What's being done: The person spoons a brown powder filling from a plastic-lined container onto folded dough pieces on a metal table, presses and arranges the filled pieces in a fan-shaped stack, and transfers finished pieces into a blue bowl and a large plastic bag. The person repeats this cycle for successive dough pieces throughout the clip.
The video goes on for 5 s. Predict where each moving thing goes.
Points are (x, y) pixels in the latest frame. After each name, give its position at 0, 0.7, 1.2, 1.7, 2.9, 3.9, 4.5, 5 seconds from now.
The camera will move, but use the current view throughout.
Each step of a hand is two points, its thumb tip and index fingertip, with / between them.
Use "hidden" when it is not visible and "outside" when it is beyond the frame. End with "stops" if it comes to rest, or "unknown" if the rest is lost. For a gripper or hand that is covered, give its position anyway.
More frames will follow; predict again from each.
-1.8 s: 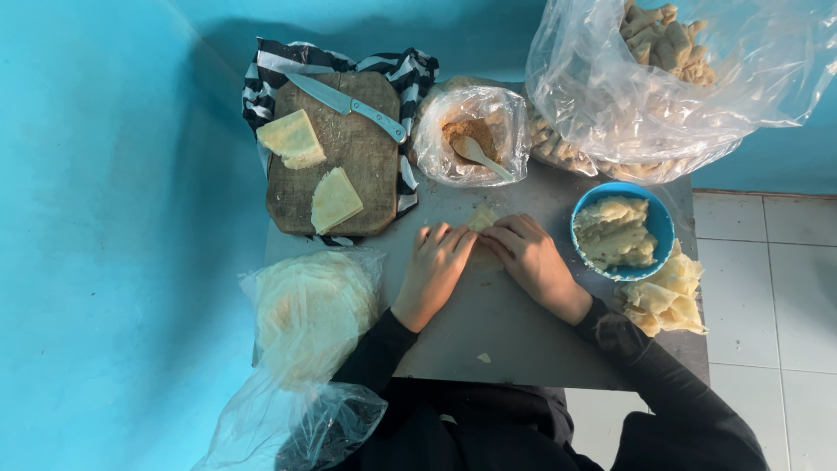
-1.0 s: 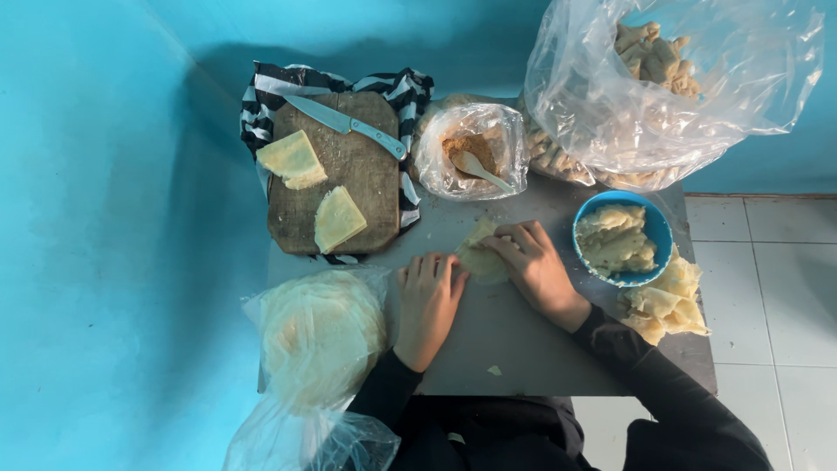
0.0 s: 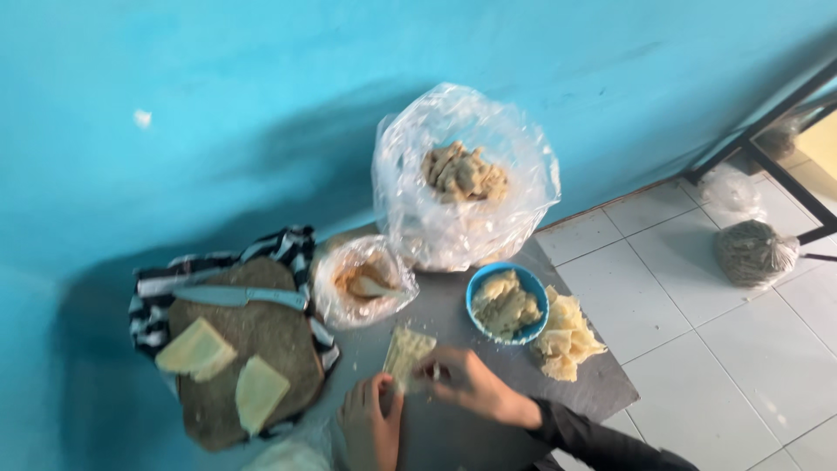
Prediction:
white plastic spoon: (373, 287) (373, 287) (373, 287) (370, 274) (428, 340) (414, 356) (414, 353) (428, 345)
thin dough wrapper: (430, 370) (474, 181) hidden hidden hidden hidden hidden hidden
left hand: (402, 387)/(387, 379) (404, 393)/(396, 387) (402, 387)/(400, 368) (403, 378)/(406, 363) (396, 358)/(389, 354) stops
right hand: (432, 388)/(419, 370) (480, 188)/(482, 168) (446, 303)/(453, 285) (392, 284)/(389, 269) (467, 330)/(453, 324) (460, 387)/(433, 364) (467, 380)/(438, 365) (472, 342)/(460, 331)

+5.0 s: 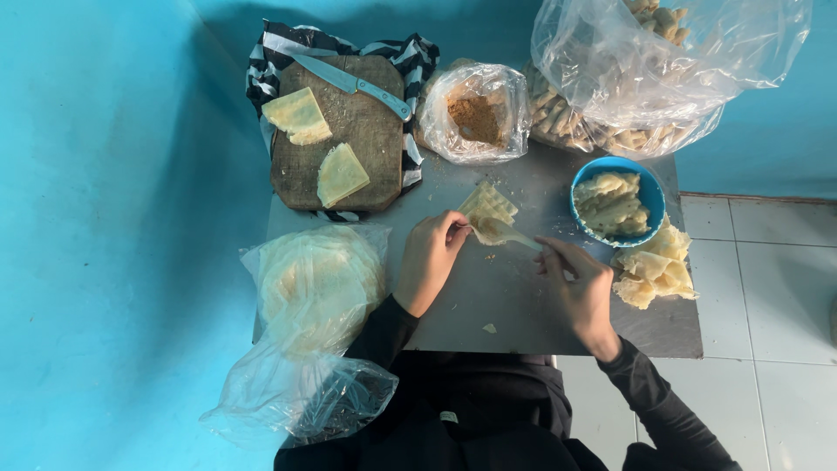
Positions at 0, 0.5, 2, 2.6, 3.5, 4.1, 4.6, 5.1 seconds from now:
white plastic spoon: (507, 233) (524, 143) (487, 136) stops
left hand: (471, 229)/(463, 223) (470, 236)/(467, 225) (463, 261)/(475, 240) (459, 266)/(479, 239) (476, 245)/(473, 236) (467, 230)/(464, 222) (469, 221)/(456, 219) (470, 220)/(463, 214)
right hand: (549, 253)/(542, 237) (549, 189)/(548, 164) (503, 256)/(492, 233) (507, 266)/(494, 246) (495, 237)/(497, 224) (486, 238)/(488, 223) (486, 225)/(497, 219) (493, 228)/(490, 216)

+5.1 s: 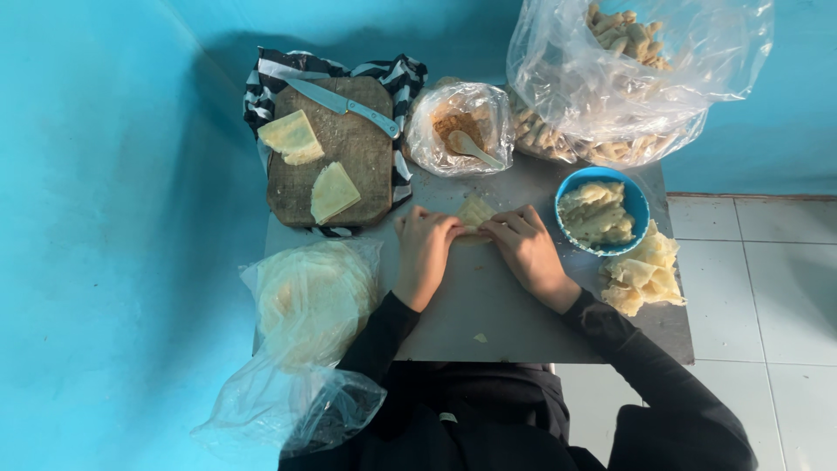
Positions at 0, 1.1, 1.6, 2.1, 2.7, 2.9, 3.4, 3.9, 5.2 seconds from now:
thin dough wrapper: (475, 220) (473, 214) (473, 216) (473, 213) (477, 213) (480, 210) (492, 201) (575, 245) hidden
left hand: (465, 229)/(459, 224) (462, 219)/(461, 215) (453, 228)/(464, 214) (457, 221)/(461, 209) (460, 241)/(446, 233) (461, 240)/(447, 236) (467, 244)/(456, 241) (454, 260)/(444, 257) (451, 253)/(455, 243)
right hand: (489, 236)/(485, 225) (481, 229)/(477, 217) (481, 226)/(480, 218) (483, 226)/(478, 213) (491, 223)/(485, 208) (495, 220)/(488, 202) (499, 212)/(500, 198) (611, 267)/(609, 231) (524, 199)/(543, 175)

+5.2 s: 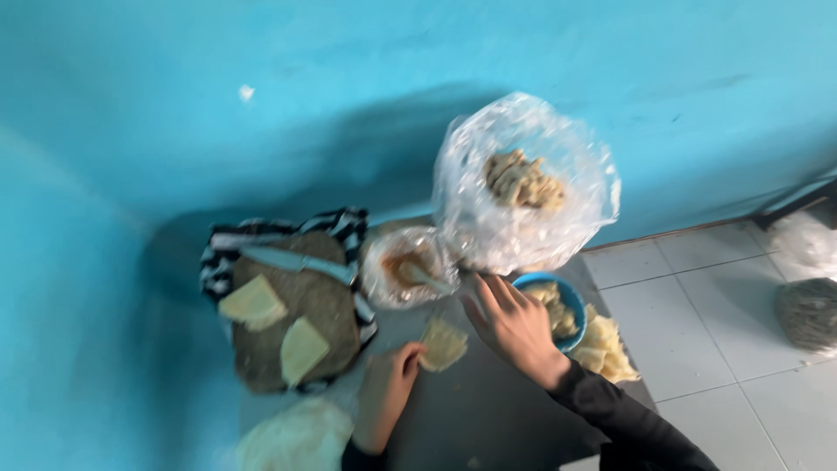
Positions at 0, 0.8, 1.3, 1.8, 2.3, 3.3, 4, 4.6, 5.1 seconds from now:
white plastic spoon: (422, 276) (411, 266) (434, 272) (461, 328) (445, 341) (456, 338) (417, 268) (462, 311) (448, 337)
left hand: (418, 359)/(421, 348) (424, 346)/(428, 338) (427, 346)/(426, 340) (428, 336)/(419, 334) (427, 338)/(421, 335) (424, 346)/(420, 342) (427, 344)/(425, 339) stops
right hand: (470, 300)/(479, 277) (430, 269)/(427, 260) (467, 273)/(461, 268) (497, 326)/(487, 315) (497, 365)/(471, 344) (489, 336)/(482, 325) (446, 267)/(440, 259) (501, 303)/(493, 291) (500, 355)/(478, 332)

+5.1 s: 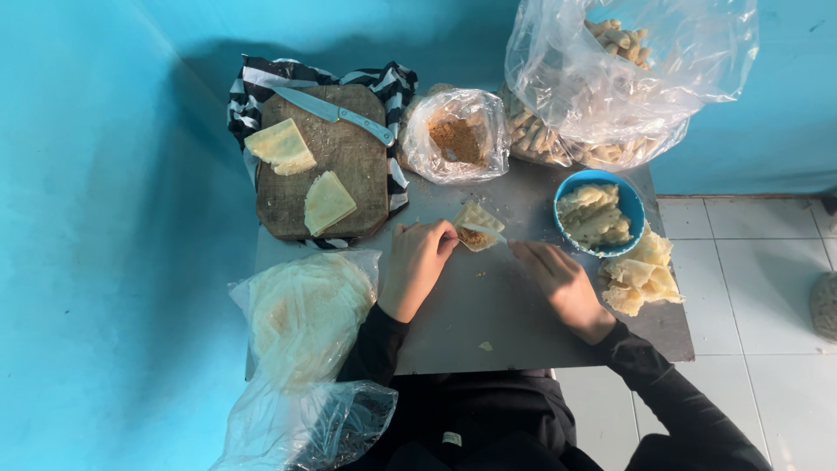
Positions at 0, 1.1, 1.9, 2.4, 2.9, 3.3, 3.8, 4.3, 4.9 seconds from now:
white plastic spoon: (489, 233) (489, 227) (461, 157) stops
thin dough wrapper: (477, 226) (476, 228) (473, 232) (471, 236) (468, 243) (468, 246) (468, 247) (467, 246) (465, 240)
left hand: (458, 240)/(452, 238) (457, 238)/(456, 227) (455, 249)/(457, 233) (441, 277)/(458, 244) (446, 287)/(460, 255) (448, 290)/(460, 259) (449, 289)/(459, 263) (448, 288)/(460, 260) (443, 281)/(457, 254)
right hand: (532, 271)/(515, 241) (534, 259)/(516, 235) (499, 249)/(494, 233) (507, 271)/(492, 242) (488, 263)/(485, 249) (490, 276)/(483, 258) (494, 281)/(480, 262) (499, 289)/(477, 260) (497, 294)/(475, 264)

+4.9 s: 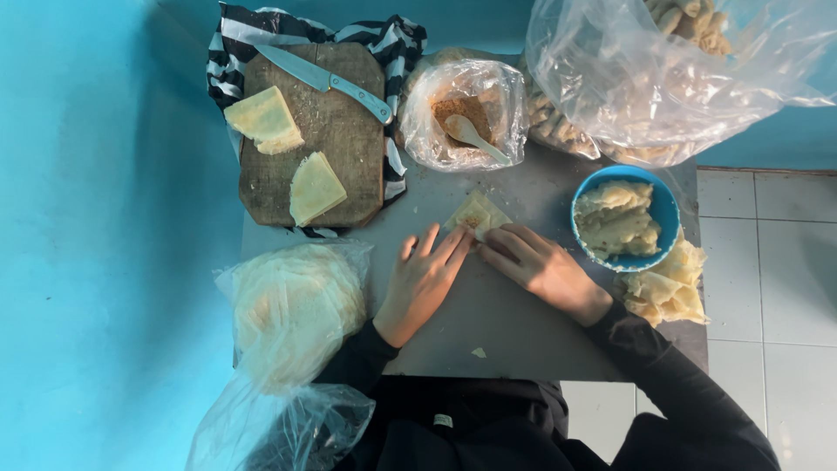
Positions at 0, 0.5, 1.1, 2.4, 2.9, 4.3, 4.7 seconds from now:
white plastic spoon: (473, 136) (473, 136) (473, 136) (473, 136) (473, 136) (491, 182) (489, 193)
thin dough wrapper: (477, 217) (475, 204) (472, 201) (476, 186) (479, 193) (491, 213) (491, 212)
left hand: (450, 258)/(467, 231) (468, 229)/(465, 222) (462, 216)/(458, 209) (467, 195)/(449, 192) (468, 230)/(477, 198) (478, 255)/(483, 217) (477, 256)/(484, 217)
right hand: (507, 278)/(485, 245) (487, 224)/(488, 211) (486, 222)/(482, 207) (486, 195)/(490, 187) (493, 204)/(495, 195) (560, 187)/(532, 162) (545, 196)/(513, 171)

